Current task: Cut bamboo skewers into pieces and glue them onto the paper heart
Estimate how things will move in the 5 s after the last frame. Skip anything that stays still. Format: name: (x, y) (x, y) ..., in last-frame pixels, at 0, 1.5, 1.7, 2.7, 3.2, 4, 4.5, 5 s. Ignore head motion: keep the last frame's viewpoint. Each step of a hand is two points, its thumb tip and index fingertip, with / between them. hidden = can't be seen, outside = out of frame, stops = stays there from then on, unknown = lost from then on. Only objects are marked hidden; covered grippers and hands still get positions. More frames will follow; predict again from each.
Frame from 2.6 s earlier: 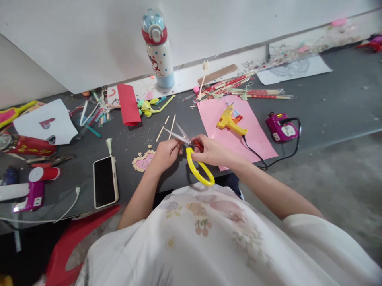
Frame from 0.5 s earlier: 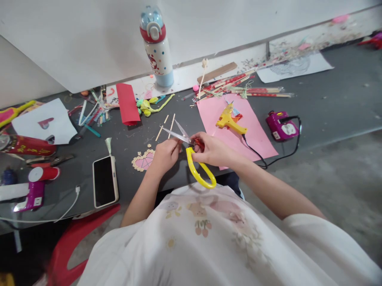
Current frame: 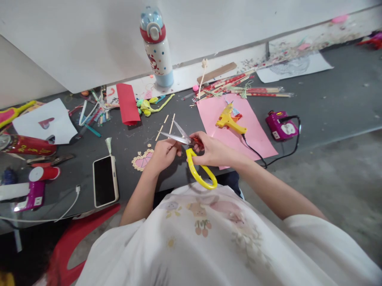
left hand: (174, 148)/(179, 154) (173, 149)/(179, 154) (174, 148)/(179, 154) (175, 145)/(178, 152) (175, 146)/(180, 155) (180, 141)/(182, 147) (182, 141)/(183, 145) (178, 142)/(182, 148)

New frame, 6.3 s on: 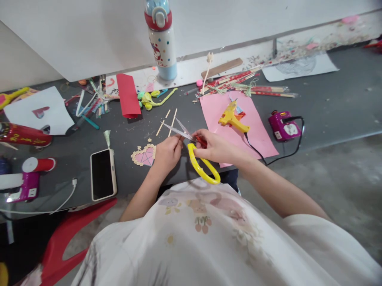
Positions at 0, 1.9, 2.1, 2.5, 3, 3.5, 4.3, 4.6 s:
scissors with yellow and red handles: (194, 144) (177, 135) (180, 135) (181, 138) (184, 141) (185, 147) (190, 147) (191, 148)
long bamboo skewer: (177, 144) hidden (155, 151) (156, 151) (169, 138) (169, 149) stops
left hand: (180, 141)/(182, 146) (194, 155)/(196, 155) (195, 158)/(196, 160) (195, 164)/(196, 165) (163, 151)/(167, 148) (170, 146)/(175, 147) (169, 147)/(177, 152) (169, 149)/(177, 154)

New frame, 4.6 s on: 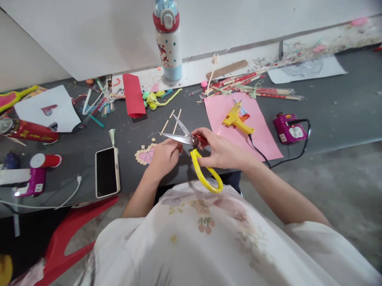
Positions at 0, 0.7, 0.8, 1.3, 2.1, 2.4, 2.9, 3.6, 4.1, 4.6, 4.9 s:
scissors with yellow and red handles: (195, 148) (197, 144) (197, 144) (197, 147) (197, 145) (196, 141) (197, 139) (198, 145) (199, 147) stops
long bamboo skewer: (174, 149) (173, 144) (173, 144) (178, 147) (180, 143) (176, 137) (165, 145) (179, 144) (179, 147) stops
left hand: (173, 149)/(181, 153) (184, 143)/(185, 137) (183, 143)/(185, 137) (178, 145)/(183, 148) (184, 141)/(185, 141) (191, 151)/(188, 157) (208, 157)/(197, 170) (181, 143)/(183, 140) (180, 145)/(184, 145) (180, 145)/(184, 148) (180, 145)/(182, 151)
right hand: (196, 161)/(192, 139) (196, 152)/(195, 140) (195, 153)/(194, 140) (194, 166)/(193, 138) (195, 154)/(194, 140) (193, 149)/(193, 137) (194, 148)/(193, 137) (197, 156)/(195, 137) (196, 163)/(195, 137) stops

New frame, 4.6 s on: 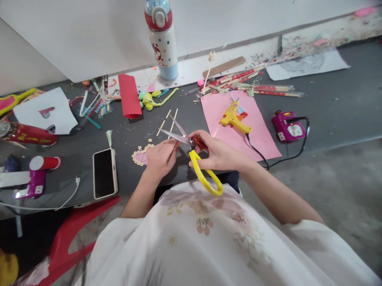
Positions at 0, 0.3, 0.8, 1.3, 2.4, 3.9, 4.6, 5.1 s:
scissors with yellow and red handles: (194, 149) (194, 150) (190, 141) (190, 141) (192, 146) (191, 141) (194, 139) (193, 145)
long bamboo skewer: (173, 149) (173, 149) (161, 149) (161, 150) (173, 147) (167, 147) (173, 140) (174, 145)
left hand: (174, 146)/(179, 149) (175, 146)/(177, 152) (198, 161)/(188, 170) (203, 165)/(191, 178) (173, 146)/(177, 138) (195, 162)/(197, 159) (180, 150)/(182, 142) (176, 145)/(178, 140)
right hand: (191, 166)/(189, 141) (192, 163)/(189, 141) (187, 149)/(188, 139) (188, 151)/(187, 140) (190, 158)/(189, 137) (190, 150)/(191, 133) (192, 149)/(194, 133) (191, 160)/(192, 136)

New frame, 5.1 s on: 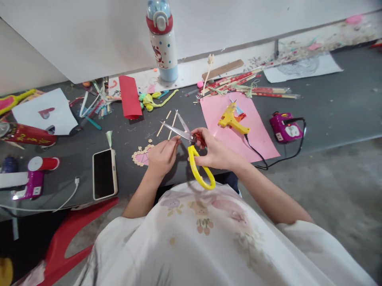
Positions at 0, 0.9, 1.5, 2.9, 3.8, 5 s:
scissors with yellow and red handles: (193, 145) (192, 140) (192, 137) (194, 145) (192, 141) (193, 145)
long bamboo skewer: (175, 145) (174, 137) (163, 146) (172, 146) (163, 146) (173, 146)
left hand: (176, 145)/(179, 140) (187, 148)/(181, 154) (205, 157)/(194, 169) (175, 143)/(179, 143) (196, 164)/(198, 163) (175, 144)/(178, 140)
right hand: (192, 159)/(192, 136) (190, 147)/(191, 137) (190, 146)/(191, 137) (189, 160)/(192, 134) (189, 152)/(192, 133) (192, 160)/(191, 136)

